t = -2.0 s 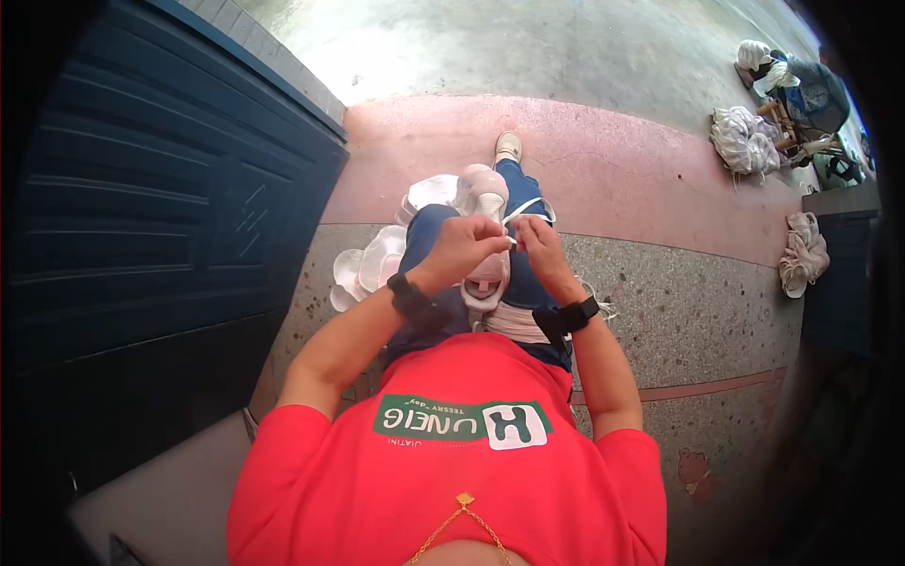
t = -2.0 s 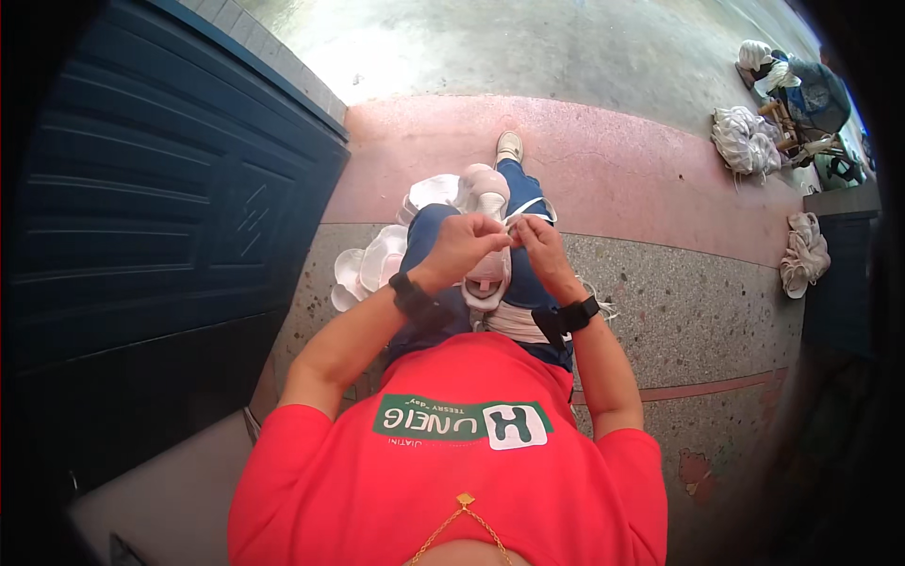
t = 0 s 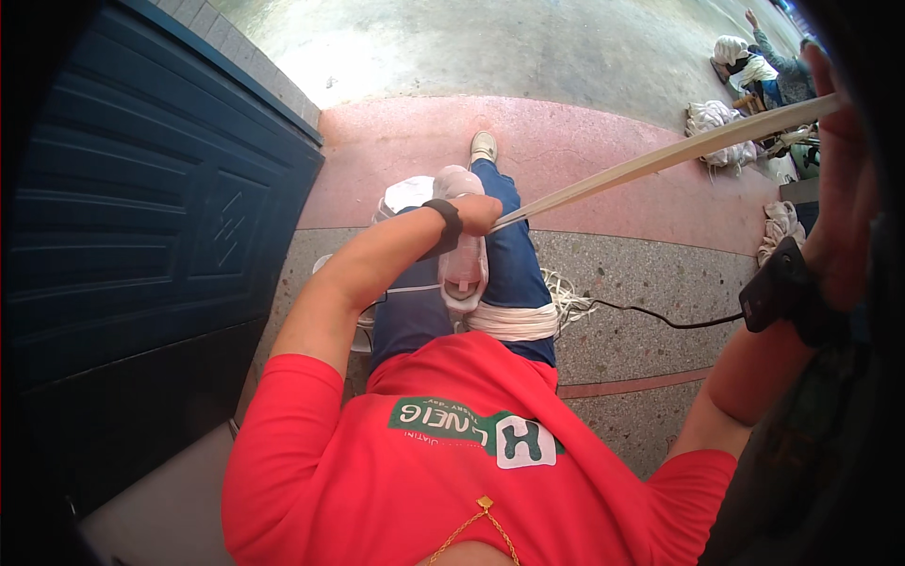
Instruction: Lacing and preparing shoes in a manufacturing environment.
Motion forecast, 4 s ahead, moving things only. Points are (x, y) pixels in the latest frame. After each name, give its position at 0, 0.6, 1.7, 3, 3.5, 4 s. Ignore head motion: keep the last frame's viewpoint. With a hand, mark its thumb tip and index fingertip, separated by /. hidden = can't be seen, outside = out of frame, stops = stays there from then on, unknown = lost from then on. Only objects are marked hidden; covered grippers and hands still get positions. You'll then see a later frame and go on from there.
white shoelace: (636, 167) (619, 151) (465, 235) (466, 229) (483, 230) (494, 226)
left hand: (485, 226)/(489, 219) (462, 217)/(457, 223) (431, 237)/(430, 244) (452, 251)/(448, 240) (470, 233)/(464, 228) (488, 213)/(484, 199)

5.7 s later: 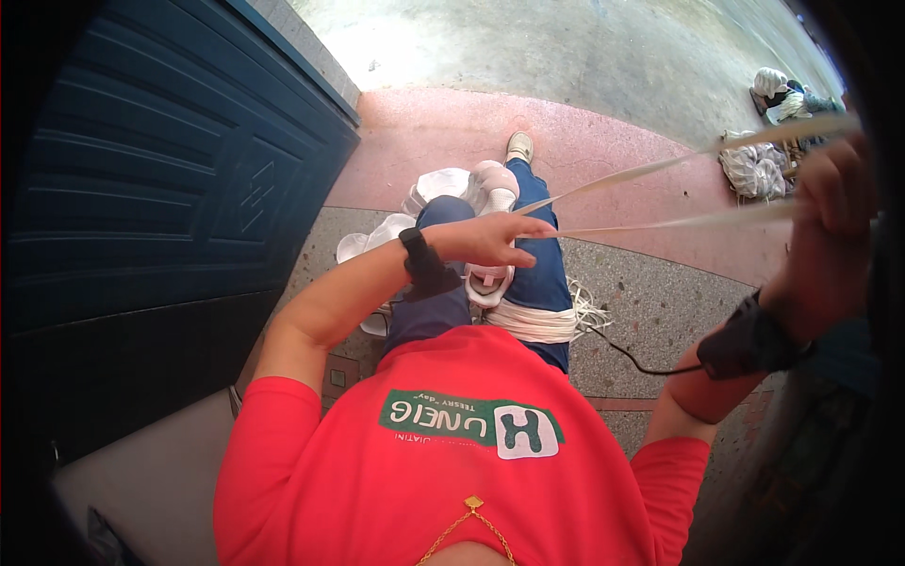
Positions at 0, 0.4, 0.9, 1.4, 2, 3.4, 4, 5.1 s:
white shoelace: (594, 187) (504, 228) (498, 227) (496, 229) (499, 224) (571, 237) (503, 228) (597, 267)
left hand: (534, 250)/(540, 247) (243, 100)/(255, 108) (470, 239)/(475, 232) (467, 234)/(463, 236) (477, 236)/(470, 239) (522, 237)/(523, 218) (471, 229)/(479, 209) (494, 250)/(491, 249)

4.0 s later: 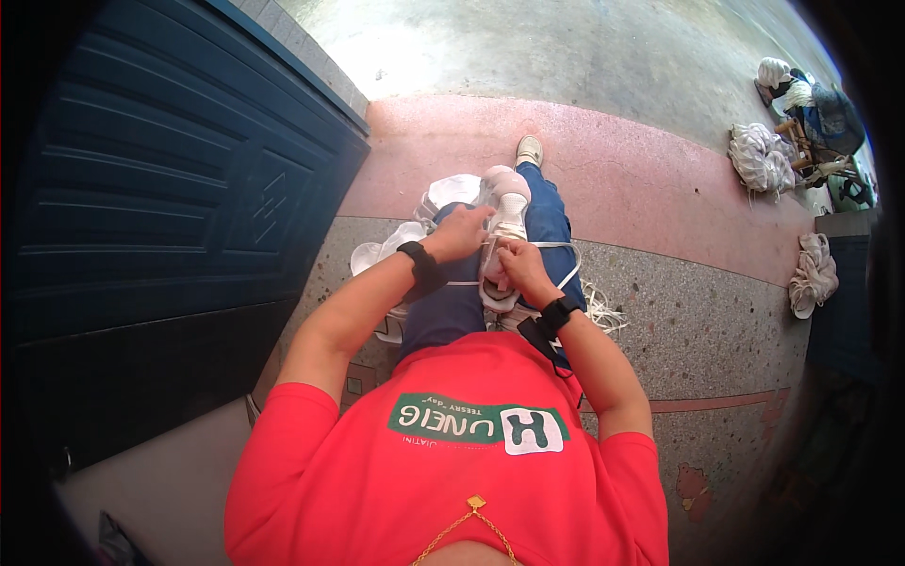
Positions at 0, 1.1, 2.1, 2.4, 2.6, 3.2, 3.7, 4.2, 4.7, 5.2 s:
white shoelace: (515, 233) (609, 269) (515, 236) (512, 235) (512, 236) (514, 235) (515, 235) (519, 240) (522, 235) (513, 233)
left hand: (483, 235)/(491, 215) (507, 255)/(504, 254) (502, 263)/(500, 260) (492, 264)/(492, 260) (490, 263)/(489, 261) (509, 253)/(504, 256) (511, 259)/(508, 257) (518, 247)/(513, 231) (521, 236)/(522, 219) (464, 60)/(472, 72)
right hand: (498, 254)/(490, 258) (782, 309)/(781, 309) (528, 268)/(535, 276) (532, 267)/(539, 276) (534, 267)/(538, 276) (523, 264)/(526, 241) (532, 269)/(532, 234) (528, 269)/(529, 237) (542, 234)/(543, 229) (528, 256)/(528, 260)

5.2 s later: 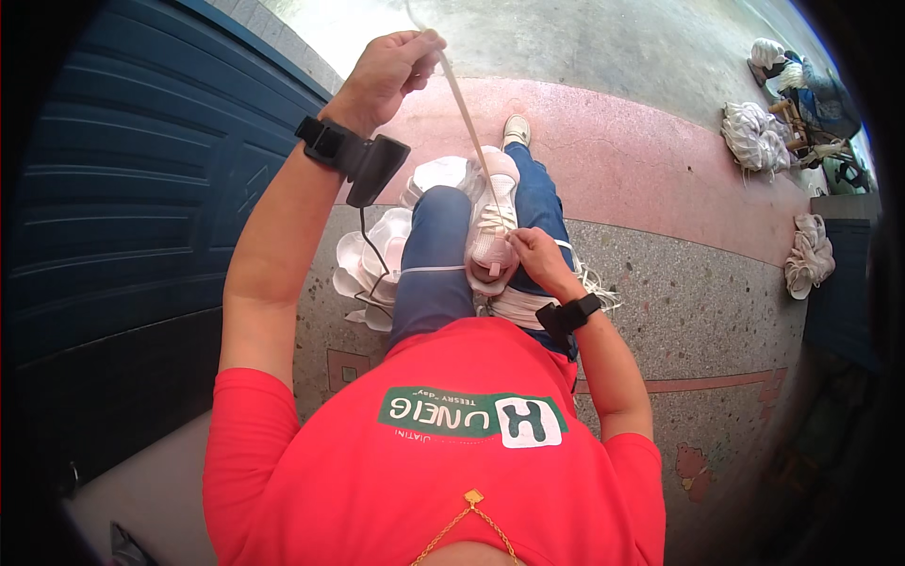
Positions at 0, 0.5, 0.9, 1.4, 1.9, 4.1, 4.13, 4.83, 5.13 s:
left hand: (434, 38)/(444, 50) (403, 42)/(415, 52) (409, 101)/(413, 99) (476, 248)/(475, 241) (361, 226)/(356, 221) (497, 229)/(483, 229) (496, 225)/(484, 225) (448, 200)/(444, 223) (401, 191)/(410, 208)
right hand: (514, 238)/(514, 242) (511, 235)/(514, 239) (502, 235)/(502, 238) (503, 231)/(501, 221) (491, 227)/(494, 206) (523, 232)/(532, 245) (527, 232)/(536, 243) (563, 210)/(559, 196) (596, 212)/(586, 202)

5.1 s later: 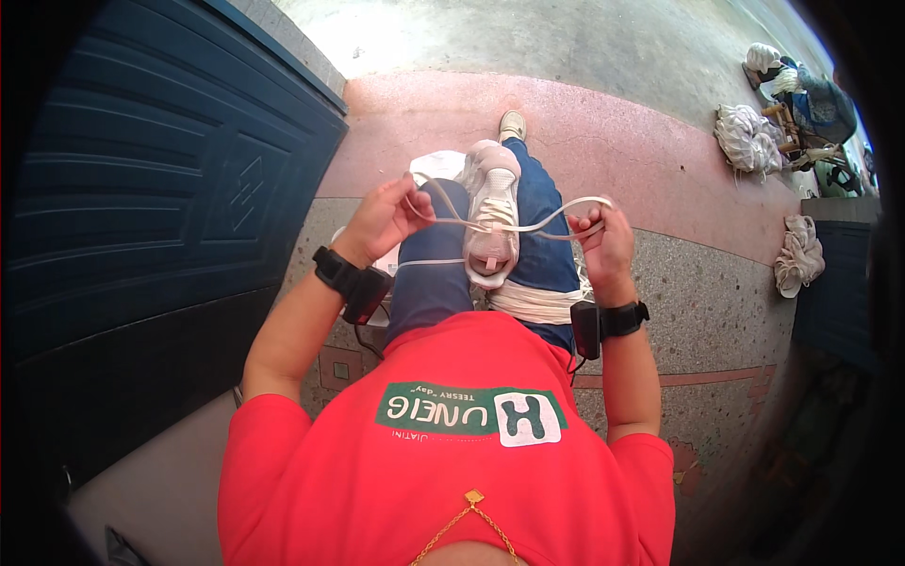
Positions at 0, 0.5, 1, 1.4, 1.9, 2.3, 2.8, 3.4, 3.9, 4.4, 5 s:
white shoelace: (495, 221) (498, 219) (499, 218) (496, 217) (496, 213) (498, 215) (500, 214) (494, 211) (500, 212) (499, 214) (523, 200)
left hand: (408, 179)/(417, 197) (458, 226)/(458, 216) (463, 235)/(461, 227) (459, 235)/(458, 234) (464, 229)/(460, 233) (475, 232)/(469, 231) (471, 219)/(474, 213) (464, 219)/(463, 216) (467, 218)/(463, 222) (457, 208)/(459, 201) (534, 250)/(544, 246)
right hand: (600, 209)/(591, 199) (537, 254)/(542, 250) (529, 239)/(530, 244) (525, 243)/(527, 245) (519, 241)/(521, 240) (522, 244)/(526, 246) (523, 241)/(522, 236) (597, 172)/(590, 168) (490, 235)/(489, 243) (493, 236)/(494, 238) (648, 162)/(648, 188)

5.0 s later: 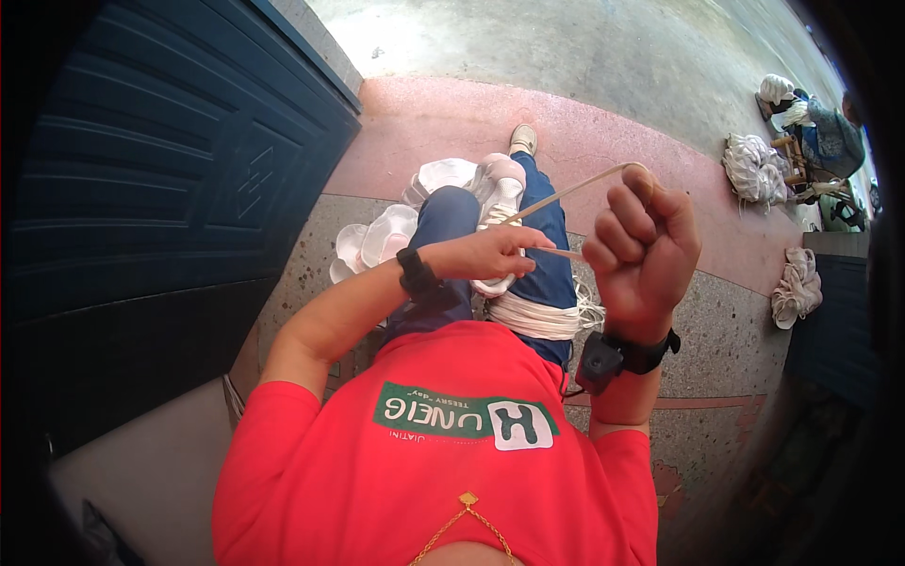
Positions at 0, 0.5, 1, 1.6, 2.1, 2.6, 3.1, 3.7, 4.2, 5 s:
white shoelace: (530, 211) (509, 222) (507, 225) (504, 227) (507, 227) (505, 228) (507, 224) (506, 226) (513, 229) (499, 226)
left hand: (536, 261)/(546, 258) (344, 118)/(358, 125) (452, 231)/(455, 235) (471, 233)/(465, 239) (476, 241)/(472, 242) (475, 248)/(477, 240) (479, 252)/(478, 248) (473, 249)/(473, 245) (513, 212)/(509, 217) (346, 259)/(338, 263)
right hand: (655, 181)/(652, 206) (694, 216)/(692, 218) (699, 218)/(695, 224) (692, 230)/(685, 234) (536, 266)/(535, 266) (536, 255)/(537, 257) (528, 259)/(530, 258) (526, 258)/(524, 250) (533, 208)/(535, 212) (551, 261)/(551, 249)

